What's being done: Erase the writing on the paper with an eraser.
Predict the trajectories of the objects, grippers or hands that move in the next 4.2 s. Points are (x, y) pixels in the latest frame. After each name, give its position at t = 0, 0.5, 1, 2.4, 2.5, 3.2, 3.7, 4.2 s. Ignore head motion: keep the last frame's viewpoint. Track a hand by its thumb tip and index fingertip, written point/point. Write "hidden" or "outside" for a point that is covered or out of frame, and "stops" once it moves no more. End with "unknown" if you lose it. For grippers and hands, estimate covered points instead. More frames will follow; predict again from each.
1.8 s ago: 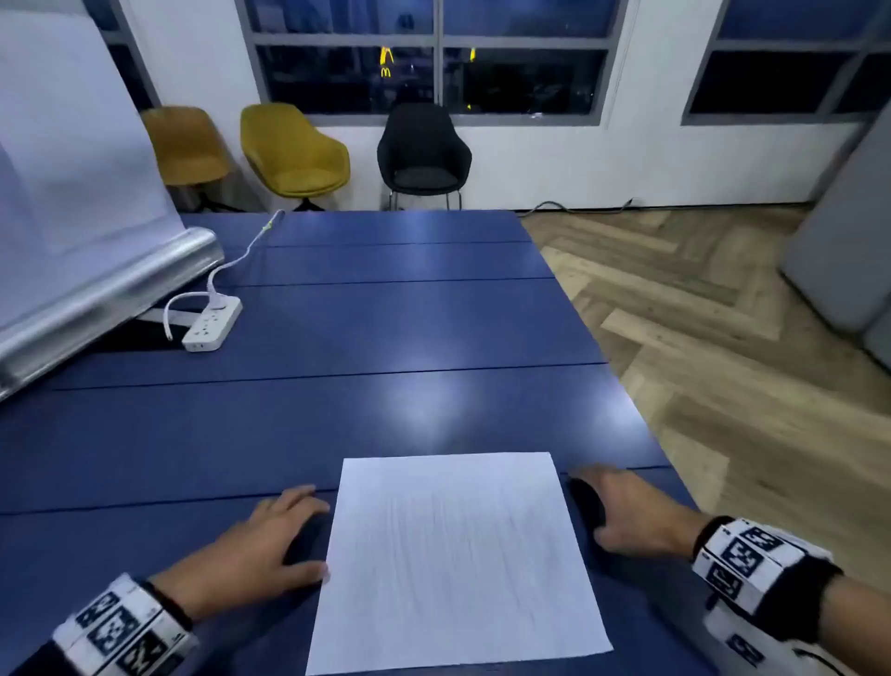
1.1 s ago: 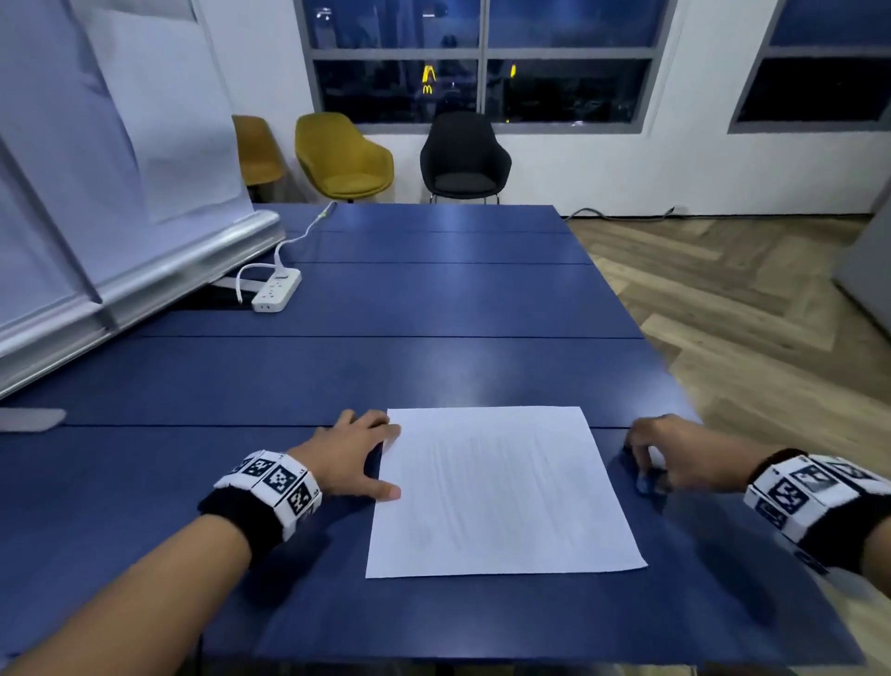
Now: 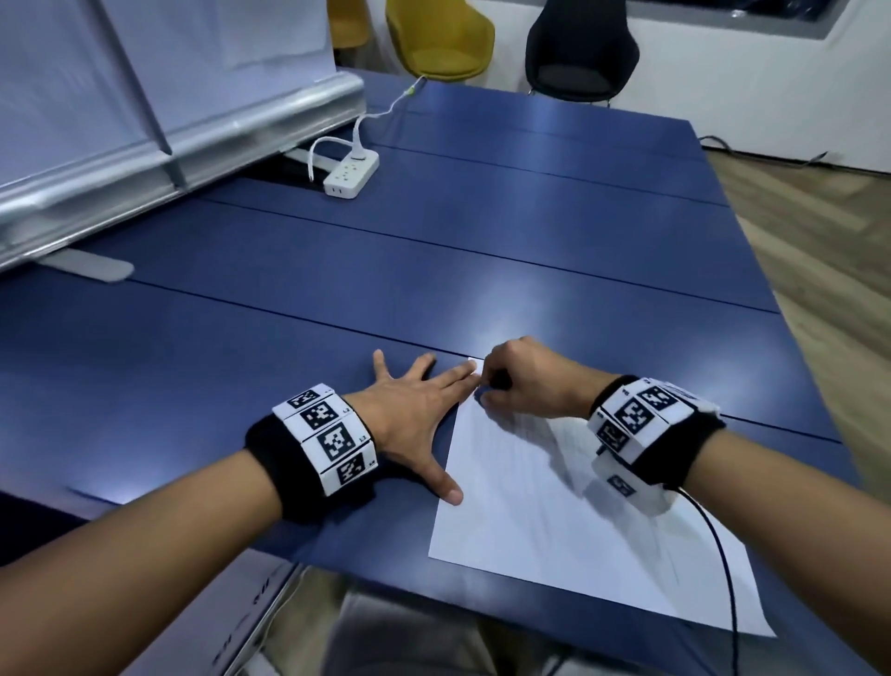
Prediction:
small blue eraser: (482, 394) (481, 416) (482, 412) (475, 424) (475, 491) (469, 458) (469, 432) (472, 521)
right hand: (487, 398)/(494, 396) (487, 420)/(491, 416) (486, 423)/(492, 416) (481, 431)/(488, 429) (486, 501)/(491, 498) (479, 465)/(482, 462) (478, 444)/(483, 436) (483, 529)/(484, 521)

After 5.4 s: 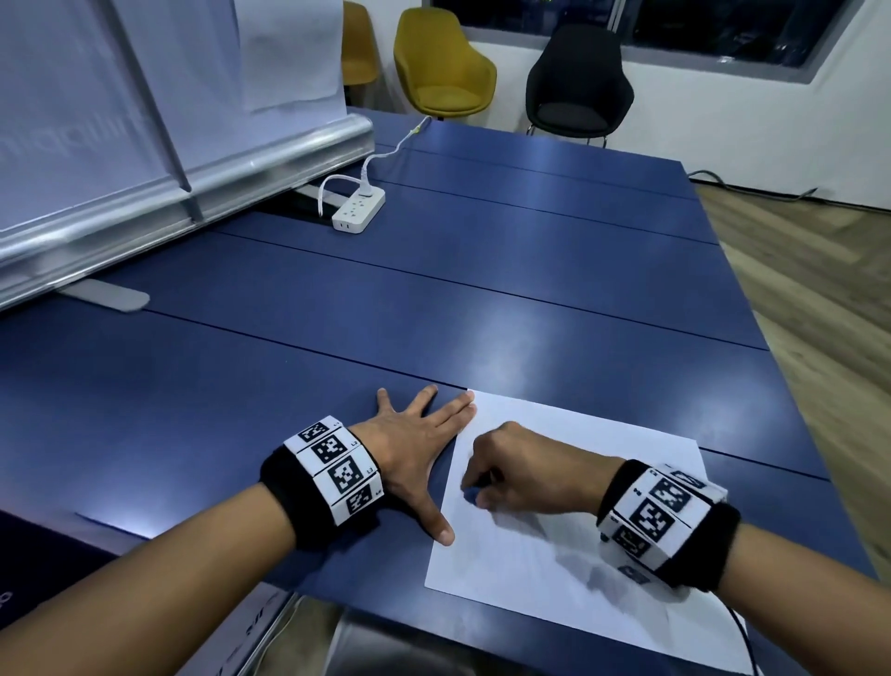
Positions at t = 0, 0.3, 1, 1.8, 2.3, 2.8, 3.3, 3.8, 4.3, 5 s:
small blue eraser: (472, 493) (470, 496) (468, 518) (469, 494) (482, 421) (476, 446) (480, 462) (486, 427) (481, 476) (480, 515)
right hand: (478, 495)/(466, 490) (480, 496)/(472, 496) (477, 520)/(468, 519) (479, 498)/(471, 497) (485, 423)/(480, 420) (481, 449)/(475, 445) (488, 463)/(482, 461) (488, 428)/(486, 426) (487, 479)/(484, 477) (490, 513)/(480, 513)

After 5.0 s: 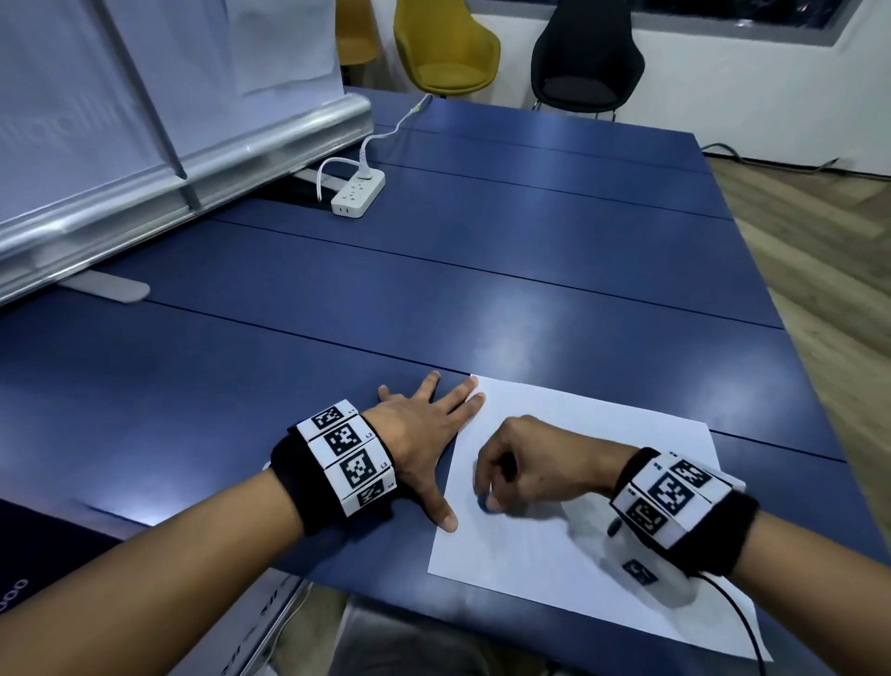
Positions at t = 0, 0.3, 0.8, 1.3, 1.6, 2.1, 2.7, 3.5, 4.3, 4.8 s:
small blue eraser: (484, 502) (491, 534) (477, 534) (481, 457) (486, 458) (496, 409) (498, 422) (493, 471) (497, 531) (498, 524)
right hand: (494, 500)/(485, 500) (500, 528)/(489, 530) (487, 530)/(477, 532) (491, 458)/(481, 460) (495, 456)/(489, 456) (498, 409)/(499, 407) (502, 426)/(500, 423) (501, 476)/(495, 474) (510, 525)/(499, 530) (515, 521)/(502, 527)

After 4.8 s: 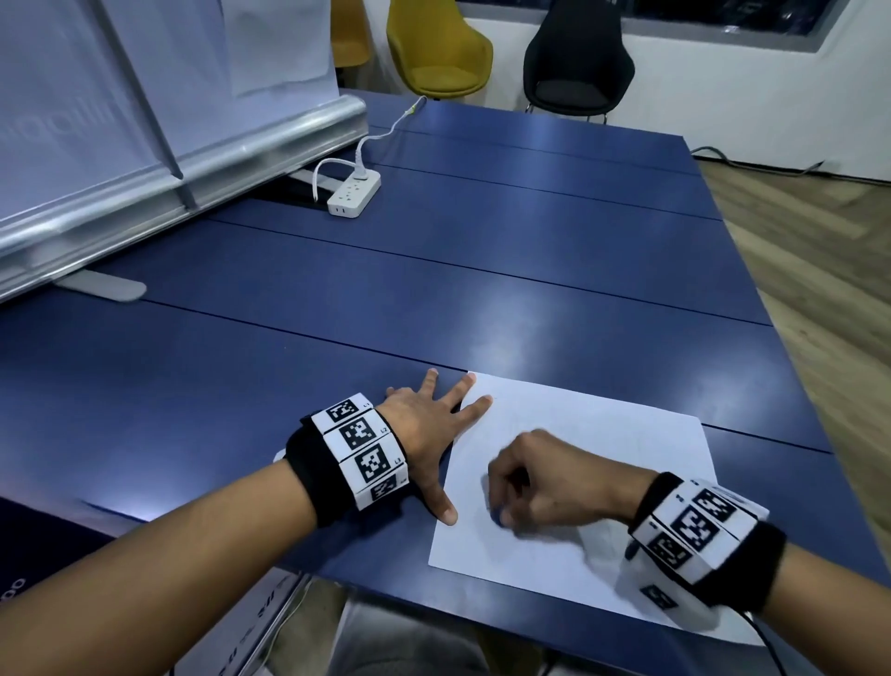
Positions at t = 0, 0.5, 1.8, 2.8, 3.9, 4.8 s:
small blue eraser: (497, 516) (492, 484) (491, 408) (504, 405) (502, 443) (502, 486)
right hand: (514, 513)/(501, 519) (503, 482)/(496, 486) (493, 410)/(498, 409) (506, 407)/(506, 405) (508, 444)/(511, 451) (505, 486)/(507, 489)

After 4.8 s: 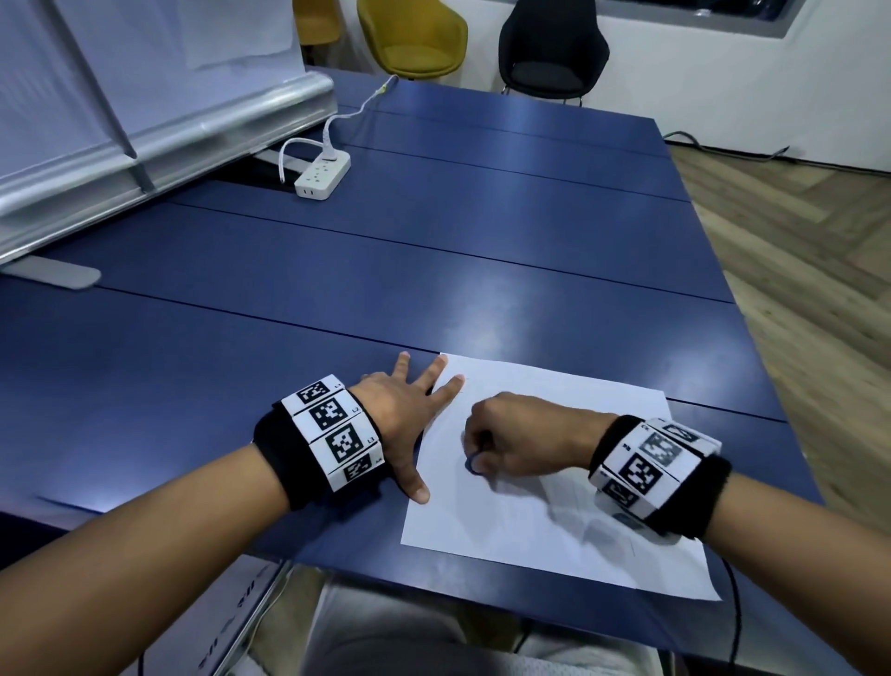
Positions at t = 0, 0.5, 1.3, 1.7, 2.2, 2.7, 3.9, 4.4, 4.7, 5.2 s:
small blue eraser: (473, 464) (475, 505) (478, 424) (479, 409) (478, 446) (476, 445) (479, 387) (470, 440) (480, 456) (574, 485)
left hand: (414, 506)/(459, 379) (413, 505)/(458, 378) (413, 505)/(458, 378) (413, 505)/(458, 378) (414, 505)/(459, 378) (414, 504)/(459, 377) (412, 506)/(458, 379) (413, 505)/(458, 378) (414, 508)/(460, 378) (421, 509)/(456, 398)
right hand: (476, 464)/(479, 467) (480, 502)/(485, 504) (481, 422)/(487, 428) (483, 409)/(487, 409) (484, 449)/(482, 444) (485, 446)/(485, 449) (481, 385)/(487, 388) (476, 436)/(481, 441) (487, 454)/(491, 457) (570, 487)/(570, 472)

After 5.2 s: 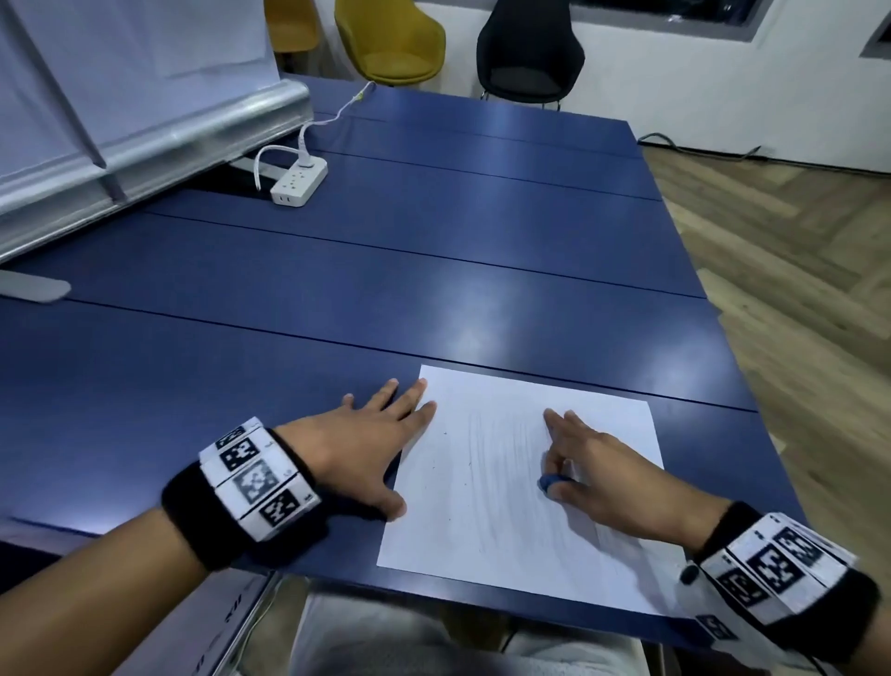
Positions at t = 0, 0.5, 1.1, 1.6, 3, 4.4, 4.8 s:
small blue eraser: (553, 482) (556, 487) (555, 487) (554, 488) (488, 409) (480, 400) (478, 425)
left hand: (400, 513)/(434, 400) (433, 531)/(406, 474) (443, 507)/(412, 421) (465, 459)/(428, 386) (435, 491)/(443, 394) (431, 487)/(449, 392) (432, 487)/(466, 385)
right hand: (548, 485)/(548, 470) (551, 490)/(548, 475) (551, 489)/(552, 465) (553, 487)/(550, 460) (498, 410)/(491, 412) (479, 402)/(488, 401) (482, 433)/(485, 431)

